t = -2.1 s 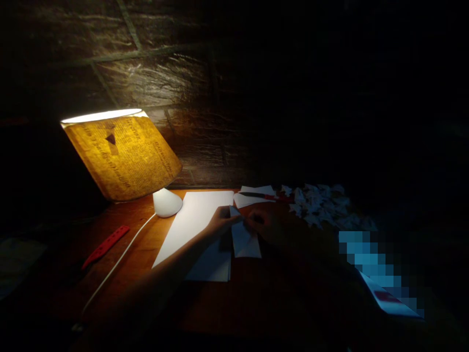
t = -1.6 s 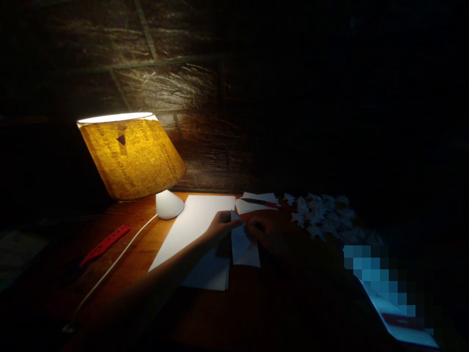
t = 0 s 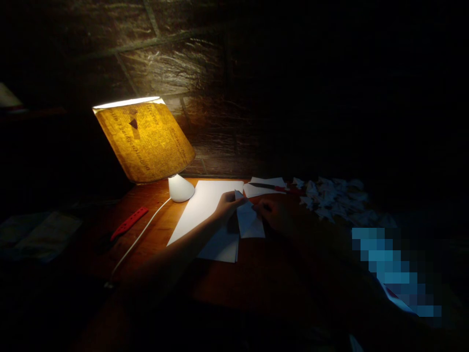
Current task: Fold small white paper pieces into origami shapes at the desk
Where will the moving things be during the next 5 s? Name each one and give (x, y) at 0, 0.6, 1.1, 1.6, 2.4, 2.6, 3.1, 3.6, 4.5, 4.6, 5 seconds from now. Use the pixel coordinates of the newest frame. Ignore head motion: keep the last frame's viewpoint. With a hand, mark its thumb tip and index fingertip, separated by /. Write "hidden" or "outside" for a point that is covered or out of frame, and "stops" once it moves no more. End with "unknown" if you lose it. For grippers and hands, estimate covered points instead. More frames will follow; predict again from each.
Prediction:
small folded white paper: (249, 220) (248, 219) (251, 228) (252, 231) (253, 232) (252, 232) (250, 228) (246, 224) (243, 220) (242, 220) (247, 222)
left hand: (250, 199)/(242, 203) (249, 199)/(242, 203) (253, 203)/(245, 209) (255, 206)/(247, 212) (254, 202)/(246, 209) (256, 208)/(246, 209) (254, 203)/(244, 206) (252, 202)/(244, 206) (252, 204)/(245, 205) (252, 203)/(245, 205) (255, 209)/(248, 208)

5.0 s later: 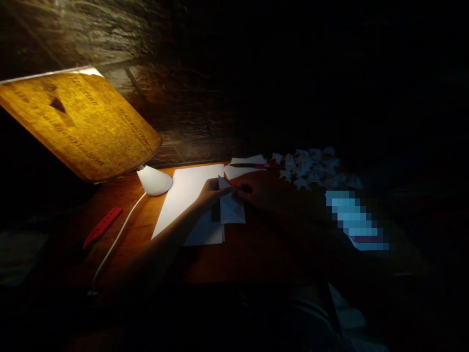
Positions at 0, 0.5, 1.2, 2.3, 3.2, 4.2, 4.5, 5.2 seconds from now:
left hand: (237, 190)/(230, 191) (233, 186)/(227, 188) (226, 183)/(220, 188) (224, 178)/(217, 187) (225, 176)/(217, 187) (227, 177)/(220, 186) (224, 174)/(218, 185) (220, 173)/(217, 183)

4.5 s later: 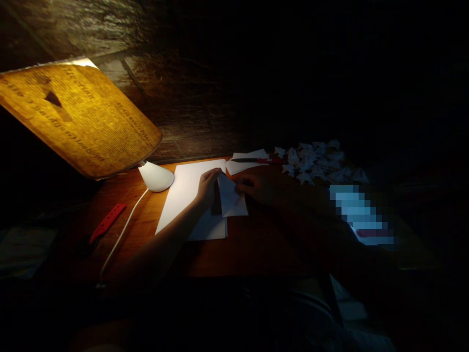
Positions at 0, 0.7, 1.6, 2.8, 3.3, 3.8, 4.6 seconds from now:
left hand: (225, 168)/(219, 180) (220, 167)/(218, 177) (220, 167)/(227, 173) (234, 178)/(231, 177) (240, 188)/(236, 176) (238, 185)/(240, 175) (236, 185)/(232, 181)
right hand: (236, 188)/(233, 187) (236, 187)/(239, 189) (235, 187)/(235, 182) (238, 183)/(237, 183) (240, 178)/(241, 179) (242, 175)/(243, 175) (246, 174)/(246, 174)

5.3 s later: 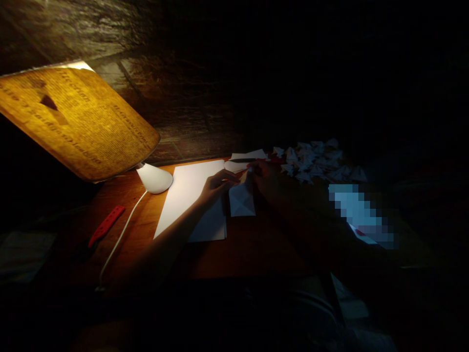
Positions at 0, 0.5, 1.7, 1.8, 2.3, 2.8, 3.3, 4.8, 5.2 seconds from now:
small folded white paper: (242, 198) (235, 200) stops
left hand: (236, 182)/(237, 182) (238, 187)/(233, 178) (240, 189)/(235, 188) (239, 186)/(233, 185) (236, 184)/(230, 184) (236, 184)/(231, 185) (237, 184)/(231, 185) (238, 185)/(227, 187) (237, 185)/(227, 187)
right hand: (246, 173)/(248, 169) (242, 171)/(243, 176) (240, 176)/(242, 173) (242, 177)/(244, 171) (247, 180)/(246, 171) (247, 183)/(245, 175) (247, 187)/(242, 178) (236, 181)/(236, 188) (232, 188)/(239, 192)

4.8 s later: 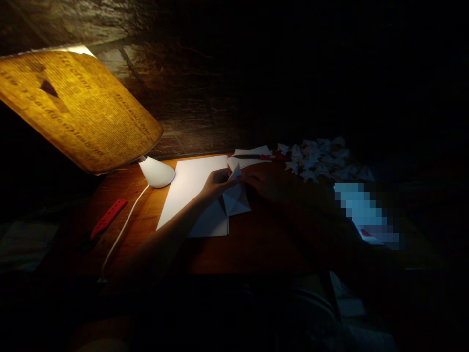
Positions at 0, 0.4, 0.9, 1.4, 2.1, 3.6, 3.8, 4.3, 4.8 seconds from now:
small folded white paper: (235, 194) (235, 194) (239, 186) (240, 186) (242, 181) (241, 199) stops
left hand: (241, 182)/(230, 183) (240, 181)/(230, 183) (237, 176)/(229, 184) (236, 176)/(227, 184) (235, 173)/(227, 183) (235, 171)/(225, 184) (234, 171)/(224, 184) stops
right hand: (240, 177)/(239, 184) (235, 184)/(242, 189) (239, 172)/(248, 181) (240, 172)/(249, 180) (244, 165)/(254, 176) (235, 185)/(240, 189) (235, 187)/(239, 190) (233, 187)/(236, 191) (233, 189)/(235, 190)

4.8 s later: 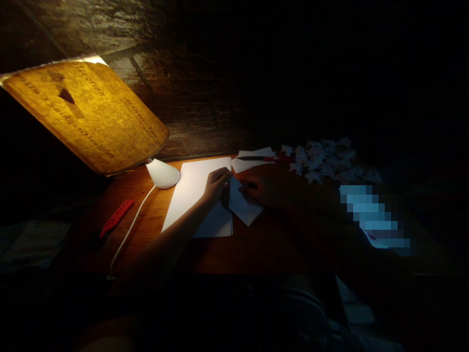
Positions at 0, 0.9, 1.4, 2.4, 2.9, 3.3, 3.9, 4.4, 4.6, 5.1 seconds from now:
small folded white paper: (244, 202) (241, 200) (240, 199) (237, 197) (238, 195) (239, 192) (240, 189) (242, 187) (242, 195) (243, 201)
left hand: (235, 172)/(226, 182) (238, 173)/(227, 184) (241, 177)/(231, 186) (241, 178)/(230, 186) (240, 177)/(231, 186) (240, 175)/(231, 185) (239, 176)/(229, 185) (238, 175)/(230, 184) (241, 180)/(233, 187) (244, 185)/(235, 191)
right hand: (237, 191)/(239, 192) (240, 188)/(243, 192) (240, 187)/(243, 191) (237, 190)/(242, 192) (237, 186)/(245, 189) (238, 183)/(243, 185) (240, 180)/(244, 182) (244, 177)/(251, 182) (243, 176)/(249, 180) (243, 183)/(247, 182)

